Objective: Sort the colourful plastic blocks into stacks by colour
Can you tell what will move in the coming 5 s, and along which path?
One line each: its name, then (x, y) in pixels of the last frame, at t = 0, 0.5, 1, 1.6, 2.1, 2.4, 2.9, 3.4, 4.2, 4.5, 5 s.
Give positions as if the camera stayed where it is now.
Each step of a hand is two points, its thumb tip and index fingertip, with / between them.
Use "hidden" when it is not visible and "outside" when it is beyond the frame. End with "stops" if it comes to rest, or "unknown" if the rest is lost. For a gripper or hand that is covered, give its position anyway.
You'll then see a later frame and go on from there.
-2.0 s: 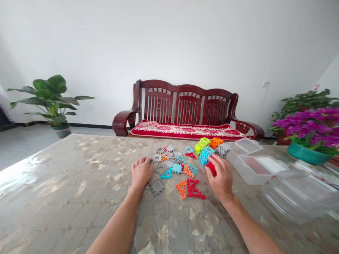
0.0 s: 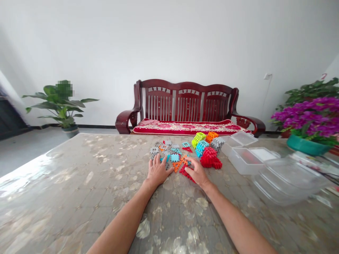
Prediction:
red lattice square block: hidden hidden hidden hidden hidden hidden (174, 156) (177, 156) (182, 162) (181, 160) (219, 144)
left hand: (172, 168)/(167, 157) (161, 168)/(159, 159) (163, 167)/(162, 160) (161, 165)/(162, 162) (163, 162)/(159, 155) (167, 165)/(161, 156) (166, 164)/(161, 156) stops
right hand: (187, 168)/(184, 159) (191, 168)/(187, 161) (188, 167)/(185, 164) (188, 166)/(184, 163) (185, 159)/(182, 154) (182, 158)/(179, 151) (180, 157)/(175, 151) (180, 158)/(175, 151) (187, 164)/(180, 157) (184, 163)/(180, 153) (219, 147)/(224, 139)

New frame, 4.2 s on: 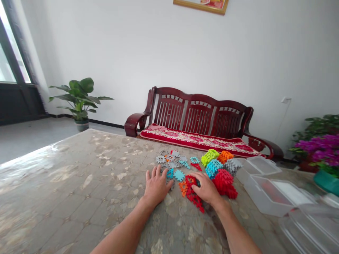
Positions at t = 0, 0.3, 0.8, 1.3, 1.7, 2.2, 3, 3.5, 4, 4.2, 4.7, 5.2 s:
red lattice square block: (191, 181) (190, 179) (238, 169) (237, 184) (232, 191) hidden hidden hidden hidden hidden hidden hidden
left hand: (171, 180)/(167, 169) (170, 180)/(167, 169) (169, 179)/(167, 169) (169, 179)/(166, 169) (170, 179)/(166, 169) (170, 179)/(167, 169) (169, 176)/(166, 170) (164, 174)/(162, 165) (157, 172)/(156, 165) stops
right hand: (196, 185)/(189, 174) (193, 183)/(190, 170) (238, 173)/(243, 163) (237, 188)/(237, 175) (234, 189)/(232, 179) (218, 183)/(214, 178) (195, 191)/(191, 185) (189, 189)/(186, 182) (186, 170)/(182, 161) (183, 159)/(179, 152) (176, 155)/(173, 149) (178, 156)/(174, 153)

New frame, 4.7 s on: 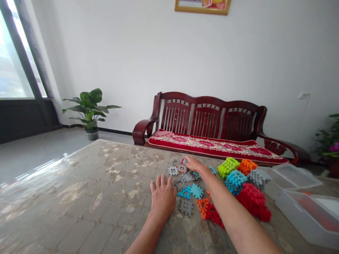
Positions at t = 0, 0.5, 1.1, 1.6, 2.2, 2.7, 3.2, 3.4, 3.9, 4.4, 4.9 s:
solid red square block: (183, 162) (189, 165) (198, 181) (200, 183) (203, 191) (247, 183) (271, 204) (266, 205) (266, 209) (264, 209) hidden
right hand: (189, 164)/(184, 158) (191, 167)/(187, 163) (205, 187)/(196, 173) (200, 187)/(194, 176) (201, 199)/(195, 181) (236, 183)/(239, 168) (268, 208)/(260, 188) (265, 209)/(254, 187) (262, 213)/(258, 190) (258, 213)/(253, 191) (274, 212)/(266, 191)

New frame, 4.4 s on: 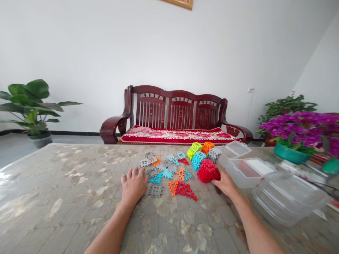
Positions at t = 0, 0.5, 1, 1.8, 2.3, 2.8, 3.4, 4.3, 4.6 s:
red triangle block: (191, 194) (191, 194) (191, 195) (193, 191) (192, 190) (192, 184) (209, 156) (209, 164) (209, 163)
right hand: (213, 180)/(211, 165) (222, 176)/(218, 163) (191, 190)/(186, 181) (193, 195)/(186, 181) (197, 193)/(186, 181) (199, 188)/(189, 174) (214, 162)/(210, 151) (207, 170)/(205, 153) (207, 170)/(205, 154)

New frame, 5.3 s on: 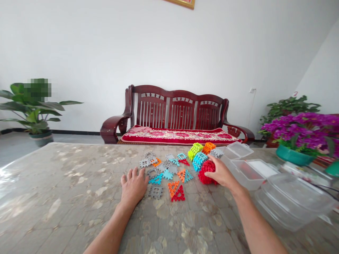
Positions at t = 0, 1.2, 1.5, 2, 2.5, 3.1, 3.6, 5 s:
red triangle block: (184, 162) hidden hidden (179, 166) (179, 167) (177, 170) (174, 177) (181, 168)
right hand: (207, 172)/(207, 155) (184, 167)/(178, 162) (183, 165)/(180, 163) (183, 166)/(179, 165) (184, 167)/(179, 167) (177, 172)/(176, 168) (177, 178)/(178, 171) (186, 172)/(183, 168)

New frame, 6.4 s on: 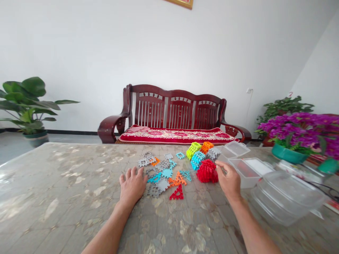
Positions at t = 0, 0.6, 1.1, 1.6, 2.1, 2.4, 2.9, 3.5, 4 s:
red triangle block: (177, 193) (177, 193) (181, 181) (185, 179) (186, 172) (207, 163) stops
right hand: (218, 166)/(215, 164) (180, 196)/(176, 187) (185, 183)/(183, 173) (192, 182)/(188, 174) (196, 175)/(193, 175) (216, 165)/(214, 163) (217, 165)/(216, 164) (218, 163)/(217, 162) (215, 167)/(212, 164)

